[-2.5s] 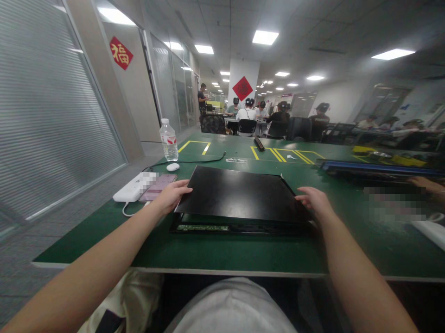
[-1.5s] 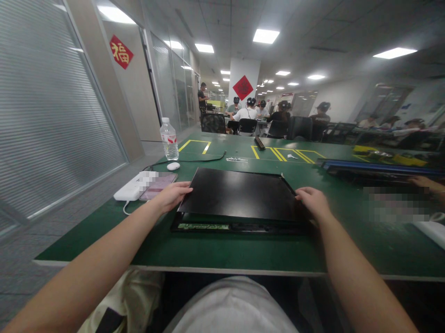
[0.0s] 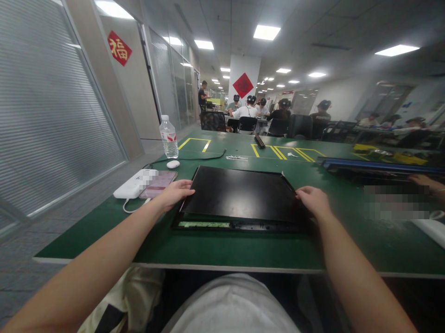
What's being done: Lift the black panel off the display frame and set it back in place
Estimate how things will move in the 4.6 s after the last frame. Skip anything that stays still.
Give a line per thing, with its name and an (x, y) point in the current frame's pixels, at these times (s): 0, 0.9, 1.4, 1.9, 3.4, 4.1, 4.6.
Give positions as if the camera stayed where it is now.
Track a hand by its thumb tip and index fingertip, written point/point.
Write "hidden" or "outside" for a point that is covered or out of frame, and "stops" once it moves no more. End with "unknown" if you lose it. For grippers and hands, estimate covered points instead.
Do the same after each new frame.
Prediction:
left hand: (199, 193)/(196, 184) (199, 194)/(196, 186) (200, 198)/(197, 191) (199, 197)/(198, 192) (194, 218)/(206, 196) (195, 218)/(209, 198) (196, 196)/(198, 189)
right hand: (299, 193)/(296, 194) (301, 187)/(297, 193) (300, 188)/(297, 193) (300, 190)/(297, 193) (288, 198)/(281, 191) (289, 198)/(282, 194) (298, 196)/(293, 194)

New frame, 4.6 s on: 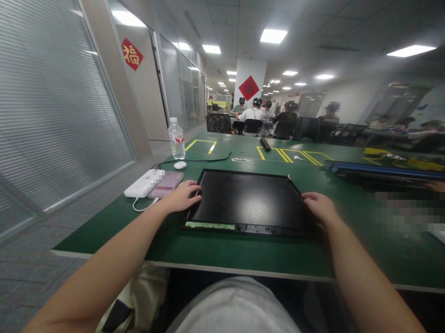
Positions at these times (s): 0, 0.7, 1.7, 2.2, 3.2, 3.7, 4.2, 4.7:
left hand: (202, 197)/(204, 190) (194, 195)/(202, 190) (194, 194)/(201, 189) (194, 194)/(203, 186) (198, 191)/(202, 180) (204, 188)/(199, 178) (205, 190)/(204, 181) (205, 189)/(205, 176)

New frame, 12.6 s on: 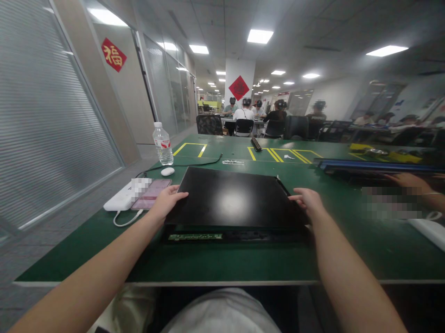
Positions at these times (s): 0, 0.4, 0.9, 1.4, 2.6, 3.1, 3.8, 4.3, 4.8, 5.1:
left hand: (192, 195)/(187, 189) (192, 196)/(189, 190) (193, 197)/(192, 189) (195, 199)/(195, 193) (194, 199)/(191, 189) (193, 198)/(191, 188) (193, 199)/(191, 191) (195, 204)/(191, 200) (191, 203)/(191, 197) (191, 203)/(190, 197)
right hand: (294, 191)/(295, 190) (294, 192)/(295, 192) (296, 193)/(295, 193) (295, 195)/(292, 194) (295, 197)/(292, 195) stops

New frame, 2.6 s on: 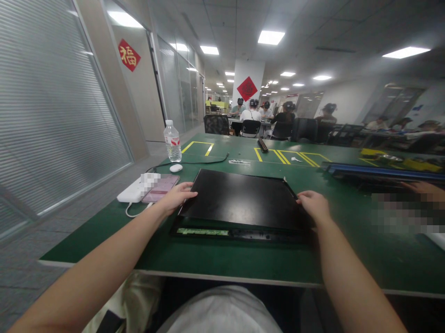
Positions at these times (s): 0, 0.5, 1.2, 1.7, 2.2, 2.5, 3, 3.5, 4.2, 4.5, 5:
left hand: (201, 195)/(198, 186) (199, 194)/(198, 185) (200, 196)/(198, 187) (201, 200)/(198, 196) (198, 200)/(197, 194) (197, 200)/(196, 194) (198, 200)/(198, 190) (196, 225)/(208, 202) (194, 226)/(212, 205) (194, 225)/(212, 205) (199, 201)/(200, 195)
right hand: (301, 198)/(298, 197) (301, 199)/(298, 197) (303, 201)/(297, 195) (303, 201)/(297, 195) (303, 201)/(298, 196) (304, 201)/(298, 196) (302, 200)/(296, 196) (289, 204)/(279, 195) (289, 204)/(280, 198) (289, 203)/(279, 197) (299, 203)/(292, 199)

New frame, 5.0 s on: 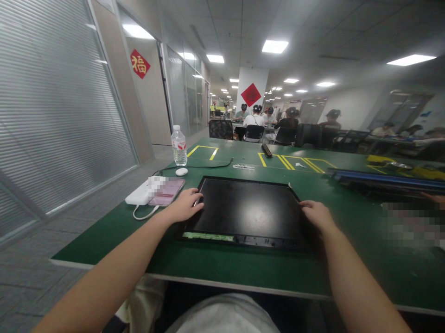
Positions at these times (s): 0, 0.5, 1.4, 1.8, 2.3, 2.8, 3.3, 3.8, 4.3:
thin black panel: (246, 207) (247, 206) (247, 206) (247, 207) (247, 203) (246, 203) (246, 201) (247, 200) (248, 192)
left hand: (205, 205)/(205, 199) (194, 204)/(202, 197) (194, 202)/(201, 193) (193, 204)/(203, 195) (199, 196)/(199, 184) (204, 197)/(201, 186) (205, 196)/(205, 184) (205, 191)/(209, 179) (202, 186)/(202, 171)

